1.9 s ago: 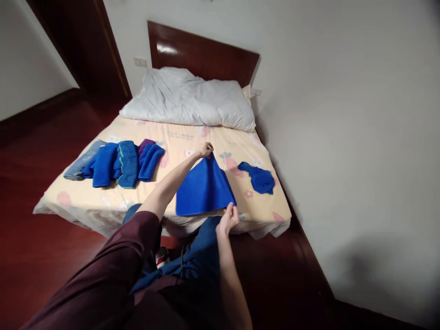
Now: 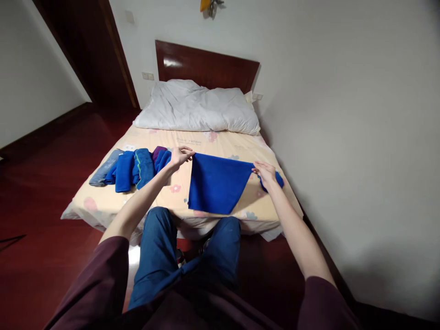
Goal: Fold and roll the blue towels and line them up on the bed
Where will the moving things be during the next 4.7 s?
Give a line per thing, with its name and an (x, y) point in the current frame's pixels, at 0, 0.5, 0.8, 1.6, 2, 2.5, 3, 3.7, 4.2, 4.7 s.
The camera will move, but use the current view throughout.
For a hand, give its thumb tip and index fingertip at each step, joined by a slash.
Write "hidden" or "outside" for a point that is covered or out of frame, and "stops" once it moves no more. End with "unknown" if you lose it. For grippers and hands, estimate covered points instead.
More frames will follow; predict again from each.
blue towel: (218, 183) (215, 170) (210, 187) (208, 194) (206, 197) (208, 197) (209, 196) (209, 194) (209, 189) (209, 186)
left hand: (198, 152)/(192, 152) (189, 178)/(188, 177) (189, 202)/(187, 197) (184, 209)/(182, 203) (193, 179)/(190, 178) (195, 169)/(195, 170) (196, 169)/(196, 170) (194, 168)/(195, 167) (194, 174)/(193, 169) (187, 200)/(186, 198)
right hand: (251, 161)/(255, 163) (239, 185)/(240, 186) (229, 206)/(232, 208) (228, 212)/(231, 209) (225, 186)/(226, 185) (228, 177)/(228, 179) (229, 174)/(229, 176) (226, 174)/(224, 174) (224, 171)/(226, 171) (231, 206)/(231, 206)

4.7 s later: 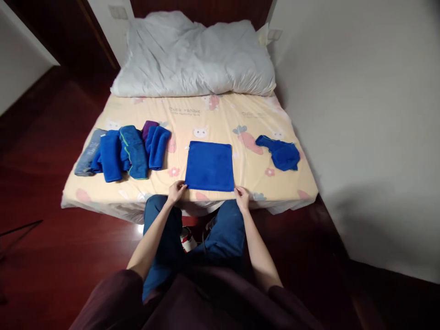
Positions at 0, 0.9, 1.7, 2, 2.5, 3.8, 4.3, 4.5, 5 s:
left hand: (186, 185)/(185, 183) (184, 187)/(184, 185) (180, 186)/(178, 182) (181, 188)/(180, 184) (187, 187)/(189, 181) (184, 204)/(188, 195) (186, 194)/(195, 187) (189, 193)/(198, 186) (184, 193)/(192, 187)
right hand: (236, 187)/(236, 186) (232, 189)/(234, 187) (234, 189)/(236, 188) (234, 189)/(235, 188) (229, 180)/(229, 171) (230, 198)/(228, 189) (229, 196)/(226, 188) (231, 195)/(227, 186) (234, 195)/(229, 190)

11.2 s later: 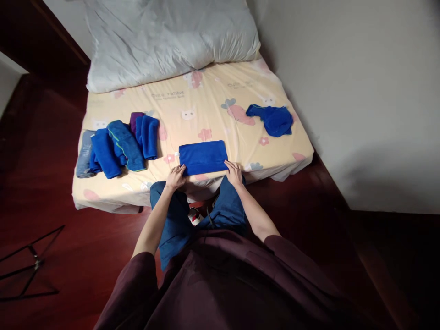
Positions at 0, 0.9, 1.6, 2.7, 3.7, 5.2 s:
left hand: (182, 178)/(187, 166) (176, 175)/(181, 171) (178, 171)/(179, 167) (173, 170)/(174, 163) (180, 175)/(185, 165) (185, 173)/(185, 164)
right hand: (228, 170)/(222, 161) (226, 168)/(226, 163) (227, 166)/(228, 162) (236, 165)/(234, 161) (227, 170)/(221, 163) (226, 166)/(222, 159)

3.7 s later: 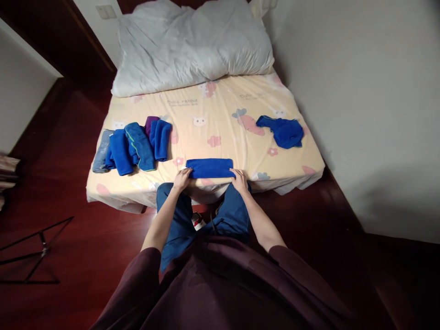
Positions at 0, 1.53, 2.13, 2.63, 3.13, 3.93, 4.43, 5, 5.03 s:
blue towel: (210, 169) (212, 172) (210, 172) (212, 171) (183, 160) (132, 162) (136, 159) (133, 155) (133, 155)
left hand: (187, 178)/(193, 169) (192, 176)/(193, 167) (198, 181)/(197, 181) (197, 165)/(196, 169) (174, 153)/(173, 149) (115, 155)/(115, 152) (113, 152)/(89, 143) (177, 188)/(181, 189) (176, 188)/(180, 188)
right hand: (234, 177)/(228, 169) (233, 173)/(230, 166) (231, 173)/(225, 166) (228, 178)/(224, 169) (187, 179)/(190, 173) (138, 179)/(140, 173) (138, 175)/(144, 161) (228, 190)/(229, 187) (235, 189)/(236, 186)

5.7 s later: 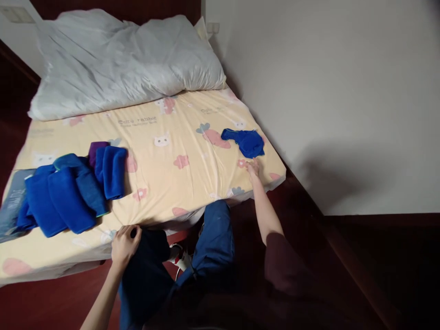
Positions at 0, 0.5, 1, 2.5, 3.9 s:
blue towel: (250, 144) (252, 144) (210, 207) (202, 292) (180, 270)
left hand: (139, 228)/(139, 230) (140, 226)/(140, 228) (147, 234)/(149, 229) outside (36, 310)/(44, 309)

